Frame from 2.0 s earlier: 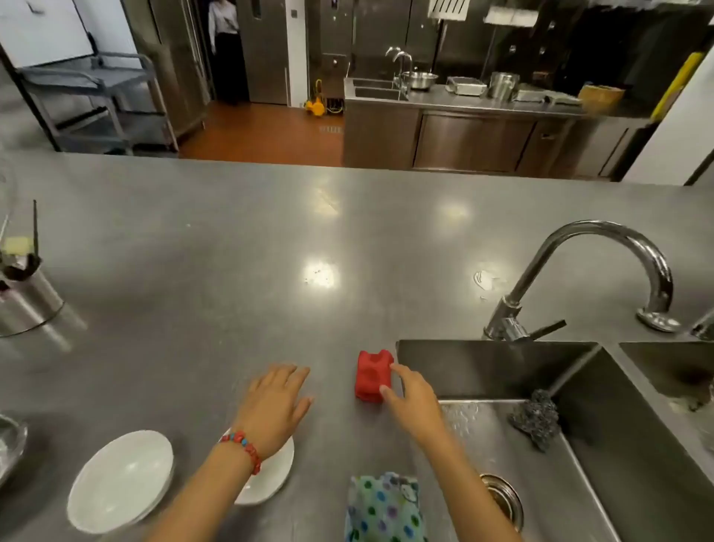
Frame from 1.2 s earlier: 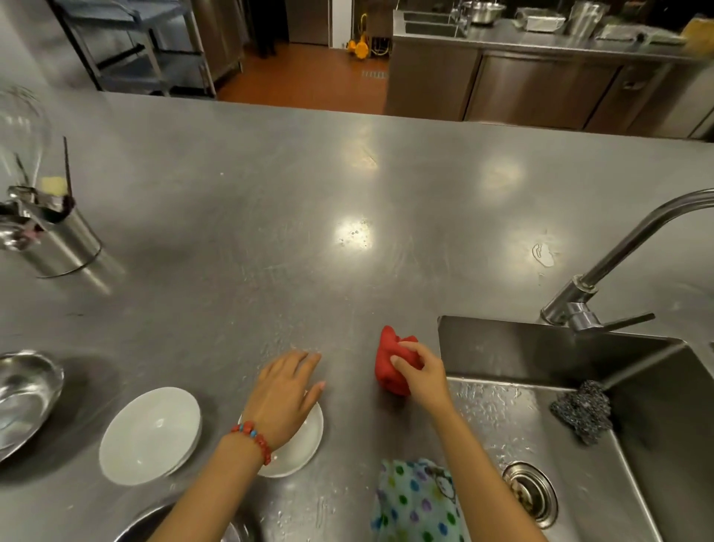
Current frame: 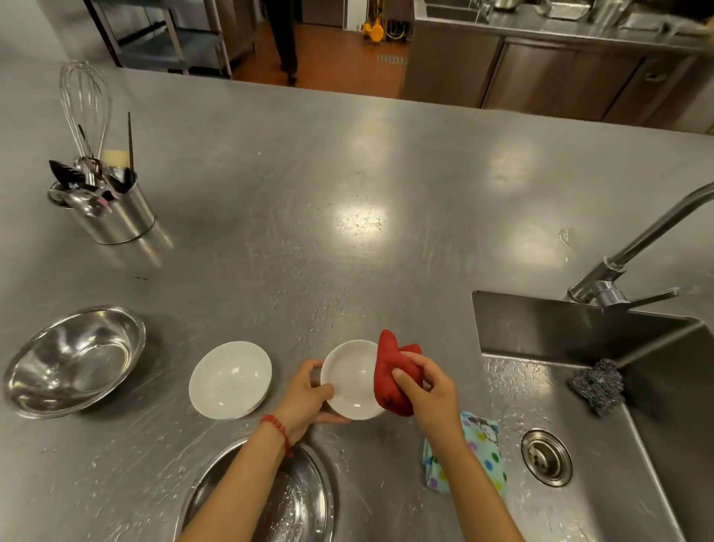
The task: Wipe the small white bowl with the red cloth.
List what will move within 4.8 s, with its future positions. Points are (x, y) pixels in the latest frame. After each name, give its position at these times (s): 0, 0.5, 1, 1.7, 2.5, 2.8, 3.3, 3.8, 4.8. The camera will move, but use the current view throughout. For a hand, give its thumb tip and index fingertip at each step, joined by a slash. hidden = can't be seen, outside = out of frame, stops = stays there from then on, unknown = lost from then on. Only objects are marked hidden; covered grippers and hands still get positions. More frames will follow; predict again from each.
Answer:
red cloth: (394, 373) (388, 374) (392, 372) (389, 426) (422, 398) (358, 393) (246, 387) (246, 378) (213, 380)
small white bowl: (354, 380) (393, 387) (393, 387) (400, 406) (376, 387) stops
small white bowl: (230, 380) (230, 380) (230, 380) (230, 380) (230, 380) (230, 380) (230, 380) (231, 377) (208, 392)
left hand: (335, 390)/(335, 366) (373, 381)/(382, 356) (373, 370)/(378, 351) (373, 380)/(384, 366) (348, 368)/(349, 367) (291, 360)/(293, 353) (197, 368)/(200, 352) (208, 382)/(217, 362) (190, 373)/(204, 359)
right hand: (392, 368)/(400, 351) (387, 373)/(390, 354) (384, 387)/(393, 357) (384, 411)/(375, 403) (421, 388)/(423, 373) (357, 388)/(358, 374) (245, 382)/(245, 368) (247, 374)/(251, 358) (211, 381)/(216, 363)

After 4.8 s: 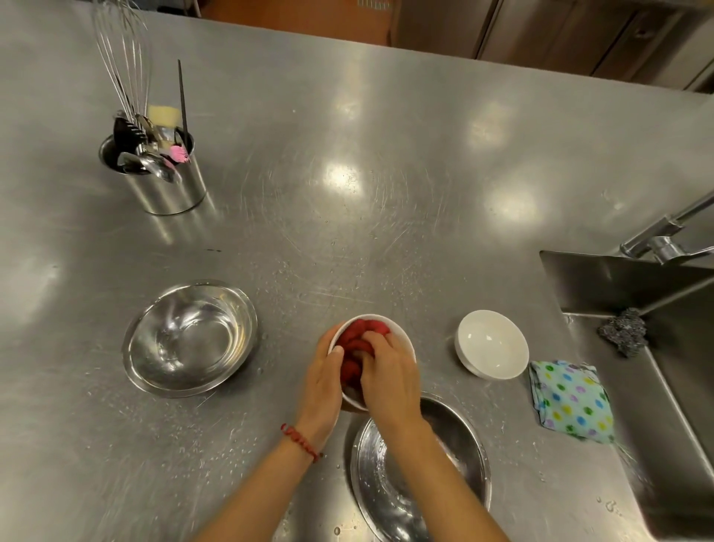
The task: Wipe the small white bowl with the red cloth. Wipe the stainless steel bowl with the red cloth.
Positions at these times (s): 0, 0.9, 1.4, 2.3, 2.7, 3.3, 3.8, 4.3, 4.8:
red cloth: (359, 346) (401, 357) (449, 395) (418, 446) (404, 420) (421, 436) (413, 430) (387, 494) (401, 465)
small white bowl: (371, 358) (356, 358) (356, 353) (349, 353) stops
stainless steel bowl: (421, 469) (421, 469) (421, 469) (419, 469) (412, 454) (417, 468) (419, 474) (425, 483) (438, 493)
left hand: (343, 341)/(354, 326) (328, 338)/(337, 324) (323, 336)/(329, 328) (361, 434)/(359, 464) (351, 430)/(351, 467) (357, 438)/(356, 475) (358, 437)/(357, 474) (359, 448)/(365, 483) (372, 457)/(378, 493)
right hand: (361, 347)/(356, 330) (403, 350)/(404, 336) (451, 381)/(451, 372) (397, 458)/(422, 425) (397, 428)/(407, 400) (415, 440)/(423, 415) (414, 436)/(417, 411) (375, 492)/(370, 480) (394, 463)/(401, 448)

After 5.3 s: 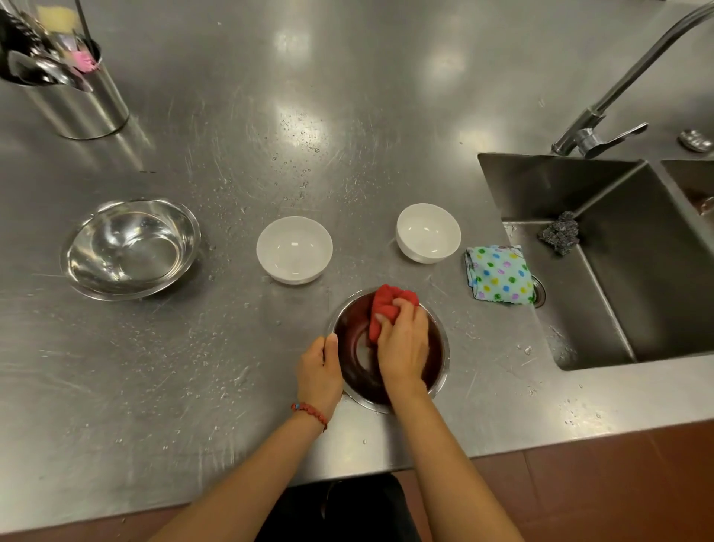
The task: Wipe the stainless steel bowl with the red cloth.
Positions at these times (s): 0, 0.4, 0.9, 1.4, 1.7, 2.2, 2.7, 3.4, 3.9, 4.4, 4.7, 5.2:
red cloth: (388, 306) (435, 330) (409, 387) (443, 373) (407, 343) (238, 307) (150, 243) (160, 246) (112, 254) (104, 277) (161, 262) (165, 201)
stainless steel bowl: (132, 248) (132, 248) (132, 248) (132, 248) (132, 248) (132, 248) (128, 247) (137, 250) (142, 253) (146, 256) stops
left hand: (331, 333)/(335, 360) (332, 333)/(336, 359) (331, 344)/(339, 367) (331, 341)/(332, 368) (316, 337)/(312, 367) (113, 320)/(122, 316) (66, 259)/(72, 271) (74, 253)/(69, 272) (73, 257)/(78, 274) (73, 263)/(79, 279) (79, 263)/(75, 281) (79, 259)/(74, 278)
right hand: (381, 313)/(395, 300) (426, 333)/(439, 316) (396, 390)/(407, 369) (431, 374)/(441, 355) (396, 339)/(402, 322) (223, 304)/(234, 285) (133, 241)/(155, 227) (155, 247)/(171, 239) (97, 249)/(105, 248) (86, 279)/(95, 271) (148, 267)/(163, 257) (152, 205)/(173, 192)

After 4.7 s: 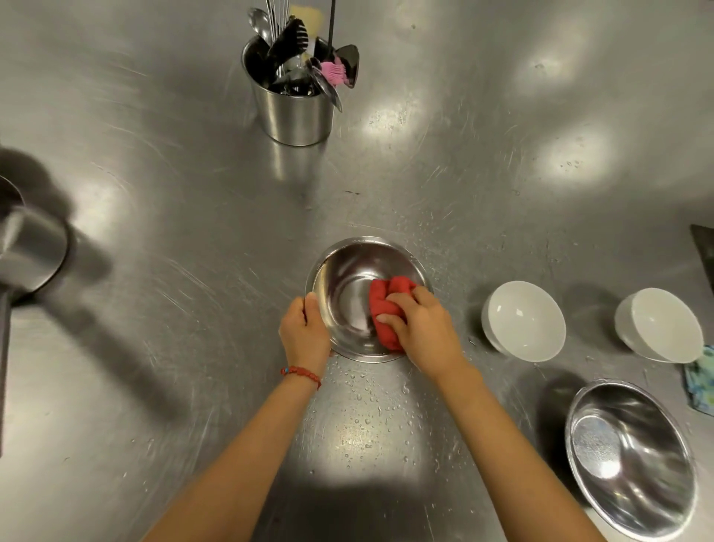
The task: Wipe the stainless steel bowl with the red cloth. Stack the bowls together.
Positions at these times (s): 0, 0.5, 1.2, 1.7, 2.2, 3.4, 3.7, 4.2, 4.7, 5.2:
red cloth: (388, 308) (396, 241) (376, 243) (368, 286) (371, 274) (520, 432) (695, 535) outside outside (703, 274)
left hand: (310, 294)/(316, 318) (312, 290)/(317, 316) (313, 293)/(316, 319) (316, 296)/(322, 323) (311, 299)/(320, 326) (443, 405)/(431, 372) (587, 504)/(557, 456) (689, 421)/(675, 376) outside/(710, 304) (702, 303)/(683, 277)
right hand: (380, 314)/(384, 301) (387, 246)/(400, 231) (367, 252)/(382, 232) (358, 290)/(368, 283) (369, 278)/(380, 268) (512, 428)/(522, 406) (682, 529)/(691, 510) outside outside (707, 273)/(702, 260)

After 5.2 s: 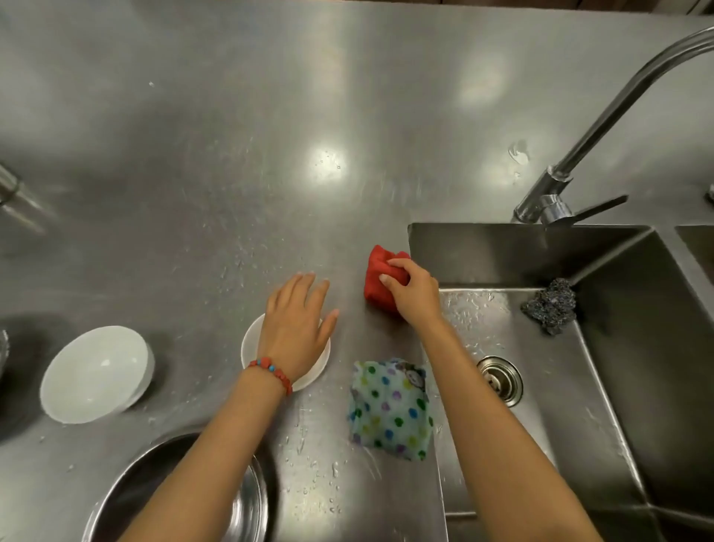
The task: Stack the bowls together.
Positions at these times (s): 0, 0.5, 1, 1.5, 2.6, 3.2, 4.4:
small white bowl: (286, 351) (286, 351) (287, 347) (242, 350) (194, 479) (167, 537) outside
small white bowl: (97, 373) (97, 373) (97, 373) (102, 373) (118, 384) (113, 463) (205, 510)
left hand: (331, 315)/(320, 288) (298, 334)/(288, 303) (168, 380)/(166, 355) (35, 405)/(34, 385) (54, 431)/(61, 391) (21, 529)/(33, 481) outside/(137, 507)
right hand: (382, 275)/(386, 261) (366, 313)/(373, 295) (312, 364)/(310, 351) (270, 366)/(274, 347) (235, 490)/(238, 465) (208, 537)/(216, 505) outside/(306, 520)

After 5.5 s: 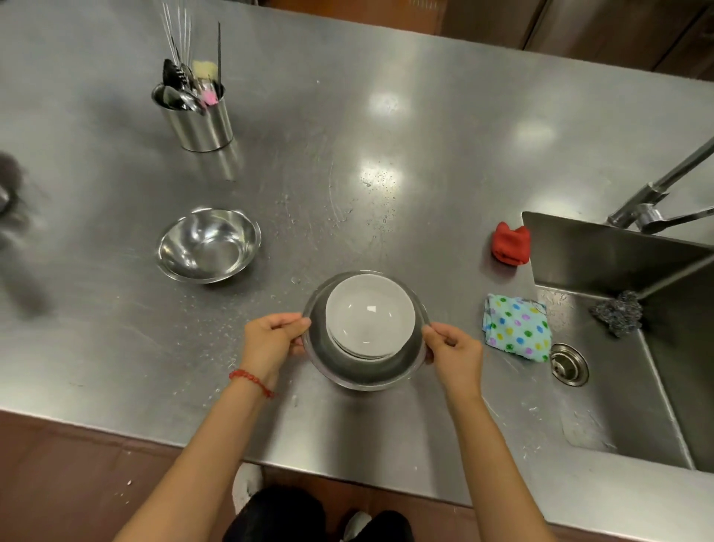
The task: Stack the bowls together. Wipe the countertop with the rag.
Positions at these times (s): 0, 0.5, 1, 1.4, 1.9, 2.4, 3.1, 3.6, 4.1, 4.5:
small white bowl: (369, 350) (197, 258) (184, 246) (184, 247) (113, 215) (85, 214) (147, 217) stops
small white bowl: (370, 315) (153, 203) (150, 198) (157, 201) (87, 171) (64, 174) (135, 192) stops
stainless steel bowl: (366, 334) (210, 248) (195, 238) (193, 235) (119, 202) (87, 198) (142, 206) stops
stainless steel bowl: (209, 245) (209, 245) (209, 245) (206, 245) (131, 210) (95, 205) (143, 209) stops
polka-dot rag: (518, 326) (518, 326) (518, 326) (518, 326) (518, 326) (518, 326) (518, 326) (507, 328) (473, 319) (367, 336)
left hand: (308, 321)/(308, 317) (165, 239)/(162, 235) (167, 238)/(166, 236) (168, 239)/(171, 240) (102, 216)/(107, 218) (68, 207)/(70, 206) (340, 282)/(334, 278) (448, 308)/(438, 300) (424, 302)/(413, 293) (329, 303)/(317, 307)
right hand: (424, 329)/(419, 325) (279, 251)/(271, 252) (260, 247)/(249, 255) (261, 245)/(253, 254) (209, 219)/(197, 228) (184, 217)/(182, 228) (404, 309)/(414, 298) (526, 315)/(548, 314) (489, 300)/(493, 302) (374, 317)/(378, 315)

